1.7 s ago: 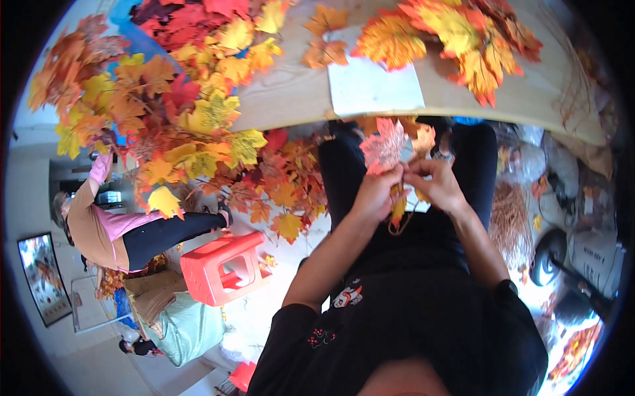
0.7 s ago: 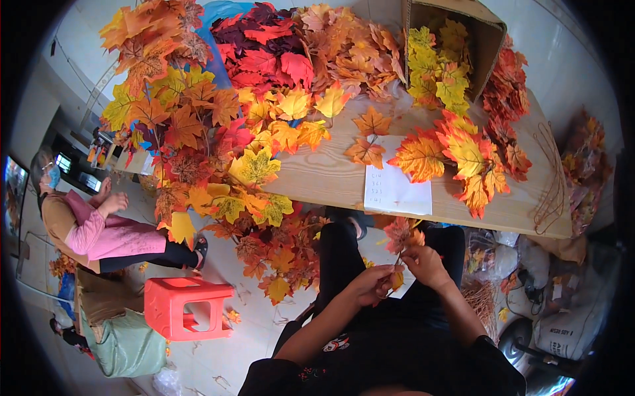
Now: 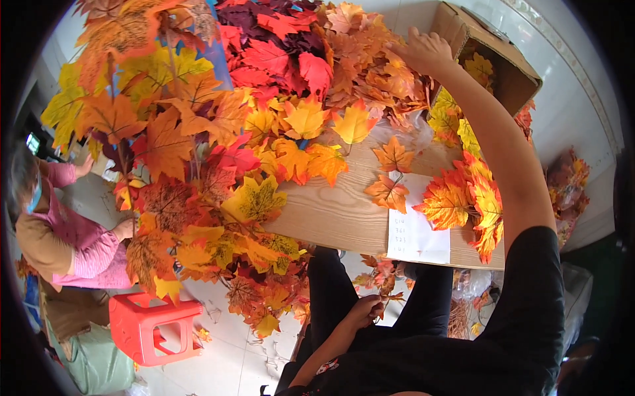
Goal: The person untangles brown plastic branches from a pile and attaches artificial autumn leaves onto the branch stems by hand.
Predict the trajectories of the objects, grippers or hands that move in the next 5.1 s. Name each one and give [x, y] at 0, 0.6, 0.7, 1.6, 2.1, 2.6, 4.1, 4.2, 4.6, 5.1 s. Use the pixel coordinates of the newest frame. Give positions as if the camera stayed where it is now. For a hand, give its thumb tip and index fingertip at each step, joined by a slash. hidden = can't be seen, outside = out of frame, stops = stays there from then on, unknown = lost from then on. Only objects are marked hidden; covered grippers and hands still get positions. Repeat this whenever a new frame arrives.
cluster of peach-pink leaves: [399, 71] [412, 78] [414, 78] [443, 98] [443, 119] [442, 119] [414, 134] stops
left hand: [380, 298]/[387, 300] [380, 298]/[388, 301] [381, 299]/[388, 301] [380, 299]/[387, 300] [379, 298]/[385, 299] [380, 298]/[386, 300] [379, 298]/[386, 299] [378, 298]/[385, 299] [378, 299]/[384, 300] [378, 286]/[382, 285]
right hand: [400, 49]/[414, 38] [437, 76]/[435, 64] [440, 82]/[437, 70] [464, 127]/[456, 108] [472, 143]/[462, 125] [485, 148]/[478, 131] [471, 125]/[463, 118] [473, 124]/[465, 117] [444, 122]/[438, 115] [519, 238]/[519, 232]

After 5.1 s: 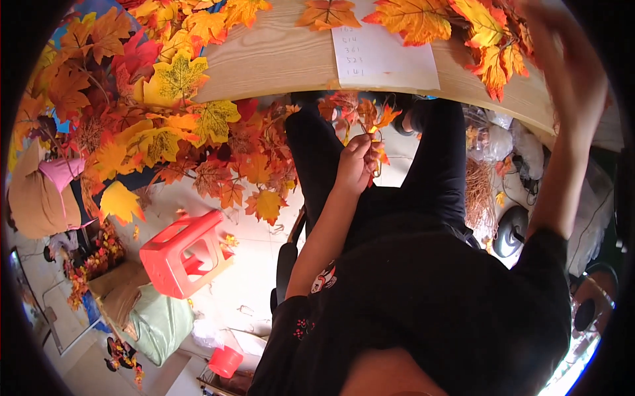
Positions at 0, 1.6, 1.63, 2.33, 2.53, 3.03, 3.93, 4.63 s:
brown plastic branch with autumn leaves: [367, 124] [397, 133] [397, 133] [400, 130] [399, 128] [399, 128] [402, 167] [394, 155]
small orange leaf sprig: hidden [418, 125] [418, 125] [426, 116] [426, 111] hidden hidden hidden
left hand: [368, 139]/[374, 138] [401, 144]/[402, 145] [401, 144]/[402, 144] [408, 162]/[404, 147] [421, 179]/[412, 162] [404, 169]/[404, 164] [374, 142]/[386, 142] [364, 137]/[372, 138]
right hand: [539, 62]/[537, 54] [409, 157]/[412, 147] [409, 157]/[412, 147] [410, 141]/[415, 139] [408, 131]/[413, 131] [415, 132]/[416, 128] [553, 46]/[551, 44] [561, 27]/[556, 33]

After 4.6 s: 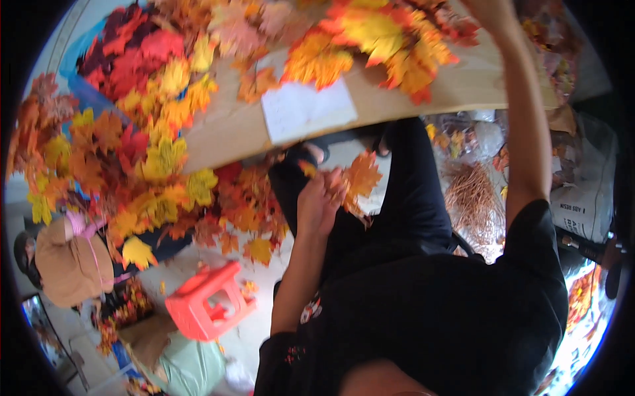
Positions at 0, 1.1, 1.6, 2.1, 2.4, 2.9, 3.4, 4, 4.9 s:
brown plastic branch with autumn leaves: [350, 183] [337, 173] [339, 166] [338, 170] [312, 178] [325, 170] [328, 175] stops
red-orange leaf sprig: hidden [353, 203] [352, 199] [358, 151] [352, 152] [343, 154] [347, 160] [348, 161] [345, 154]
cluster of red and purple leaves: [162, 47] [162, 47] [162, 47] [162, 47] [162, 47] [151, 47] [173, 28] [164, 49] [181, 65]
left hand: [319, 175]/[328, 174] [334, 169]/[340, 170] [343, 172]/[347, 171] [348, 175]/[352, 176] [332, 173]/[335, 175] [328, 176]/[334, 176] [331, 181]/[336, 179] [333, 183]/[338, 183] [332, 181]/[338, 184]
right hand: outside [352, 181]/[350, 174] [350, 178]/[355, 173] [357, 156]/[358, 154] [298, 163]/[296, 158] [156, 55]/[149, 32] [172, 19]/[169, 10] [171, 40]/[168, 30] [190, 37]/[196, 26]

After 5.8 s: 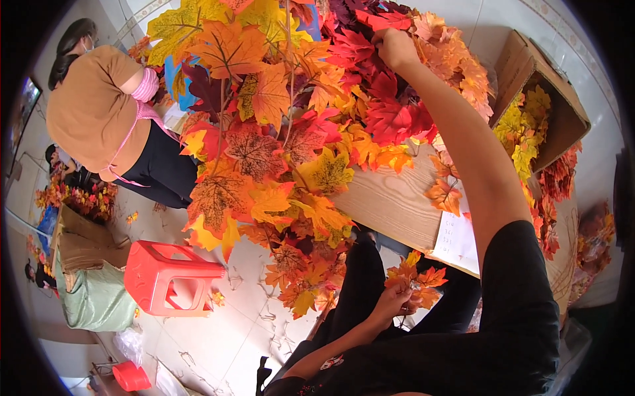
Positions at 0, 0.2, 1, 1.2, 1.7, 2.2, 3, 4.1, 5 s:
brown plastic branch with autumn leaves: [413, 283] [410, 284] [414, 282] [413, 286] [409, 273] [438, 286] [436, 291] [446, 289] [423, 284]
red-orange leaf sprig: [432, 278] [429, 276] [436, 277] [433, 280] [429, 263] [454, 285] [454, 293] [468, 289] hidden
red and purple leaf sprig: hidden hidden [384, 93] [390, 101] [424, 211] [437, 312] [430, 323] [440, 316] [441, 283]
left hand: [410, 288]/[413, 292] [407, 288]/[410, 292] [415, 288]/[416, 294] [412, 291]/[413, 295] [402, 275]/[406, 274] [429, 289]/[433, 286] [431, 294]/[433, 293] [433, 303]/[431, 297] [420, 287]/[426, 283]
right hand: [379, 42]/[374, 37] [377, 16]/[367, 12] [394, 86]/[402, 83] [397, 77]/[403, 76] [495, 141]/[500, 136] [442, 309]/[445, 305] [434, 308]/[435, 302] [448, 295]/[450, 288] [517, 132]/[518, 131]

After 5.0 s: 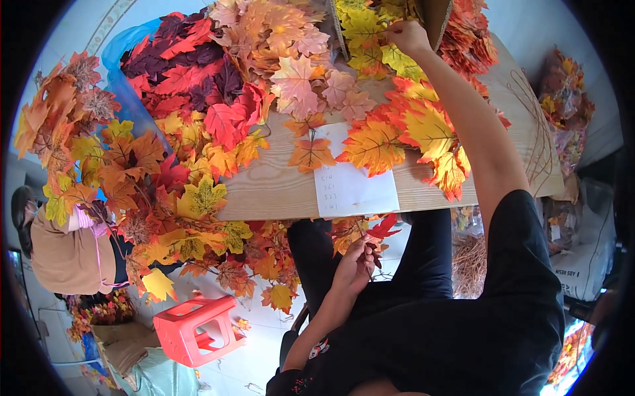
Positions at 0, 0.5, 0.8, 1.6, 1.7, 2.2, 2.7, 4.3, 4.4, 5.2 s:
brown plastic branch with autumn leaves: [363, 238] [346, 228] [341, 233] [358, 232] [357, 232] [356, 231] [358, 232] [360, 234] stops
red and purple leaf sprig: [383, 228] [360, 220] [356, 223] [372, 223] [371, 223] [372, 223] [373, 224] [378, 226] stops
yellow speckled leaf sprig: [395, 54] [408, 171] [401, 281] [377, 269] stops
left hand: [361, 241]/[366, 235] [353, 237]/[356, 235] [352, 239]/[352, 236] [368, 244]/[368, 238] [368, 244]/[368, 239] [365, 243]/[365, 237] [369, 245]/[369, 239] stops

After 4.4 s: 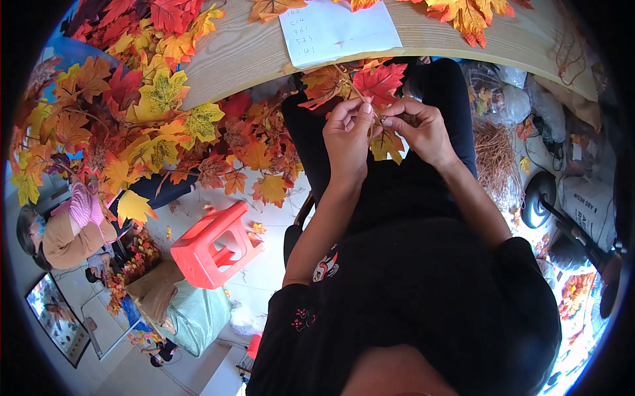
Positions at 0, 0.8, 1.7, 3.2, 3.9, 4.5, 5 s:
brown plastic branch with autumn leaves: [357, 93] [362, 93] [384, 95] [360, 102] [350, 98] [359, 92] [356, 101]
red and purple leaf sprig: [379, 82] [385, 85] [368, 92] hidden hidden hidden hidden
yellow speckled leaf sprig: [386, 144] [387, 144] [406, 112] [357, 71] [362, 88] [374, 88] [376, 92]
left hand: [366, 105]/[367, 100] [373, 108]/[373, 104] [395, 133]/[398, 126] [340, 104]/[351, 98] [361, 110]/[365, 106] [373, 116]/[375, 115] [370, 112]/[375, 115]
right hand: [388, 121]/[384, 114] [386, 123]/[385, 122] [401, 84]/[405, 82] unknown

